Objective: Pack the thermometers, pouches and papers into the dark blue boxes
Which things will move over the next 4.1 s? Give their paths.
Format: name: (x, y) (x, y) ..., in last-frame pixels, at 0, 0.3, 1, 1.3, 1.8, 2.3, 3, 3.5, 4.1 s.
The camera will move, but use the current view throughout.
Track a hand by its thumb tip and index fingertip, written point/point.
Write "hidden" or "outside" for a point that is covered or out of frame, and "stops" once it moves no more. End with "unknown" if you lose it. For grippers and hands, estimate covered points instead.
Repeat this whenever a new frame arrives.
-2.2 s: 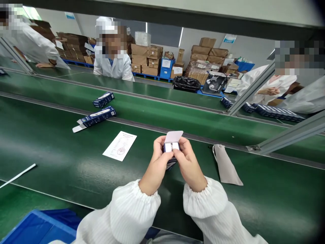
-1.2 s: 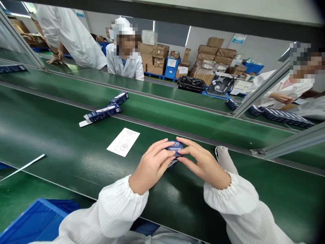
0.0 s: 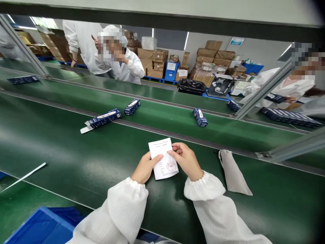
dark blue thermometer box: (103, 119) (103, 119) (103, 119) (103, 119) (103, 119) (103, 119) (103, 119) (113, 121) (144, 159)
white paper with red stamp: (163, 159) (176, 168) (193, 176) (191, 176) (175, 179) (140, 164) (138, 161) (151, 147) (155, 152)
gray drawstring pouch: (234, 174) (234, 174) (235, 166) (255, 164) (223, 161) (131, 155) (123, 154) (147, 141) (155, 149)
left hand: (163, 157)/(164, 151) (173, 156)/(176, 155) (191, 166)/(189, 161) (189, 163)/(194, 162) (178, 160)/(184, 162) (134, 145)/(143, 141) (135, 148)/(138, 140) (107, 119)/(108, 112) (136, 149)/(138, 147)
right hand: (168, 153)/(170, 149) (181, 155)/(187, 164) (230, 163)/(236, 160) (248, 168)/(238, 160) (218, 167)/(211, 152) (144, 156)/(150, 136) (139, 161)/(137, 156) (152, 146)/(155, 141) (156, 151)/(158, 147)

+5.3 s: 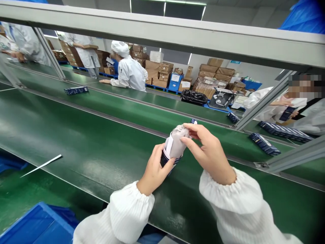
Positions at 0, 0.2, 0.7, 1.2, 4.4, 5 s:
dark blue thermometer box: (170, 157) (168, 159) (173, 158) (165, 160) (189, 128) (191, 128)
gray drawstring pouch: (178, 142) (173, 150) (173, 156) hidden hidden hidden
left hand: (173, 157)/(172, 144) (173, 161)/(172, 146) (166, 156)/(168, 145) (166, 160)/(167, 148) (109, 183)/(113, 176) (52, 165)/(56, 160)
right hand: (185, 138)/(183, 125) (177, 149)/(175, 151) (177, 152)/(172, 146) (172, 159)/(171, 150) (192, 135)/(190, 131) (148, 168)/(148, 162)

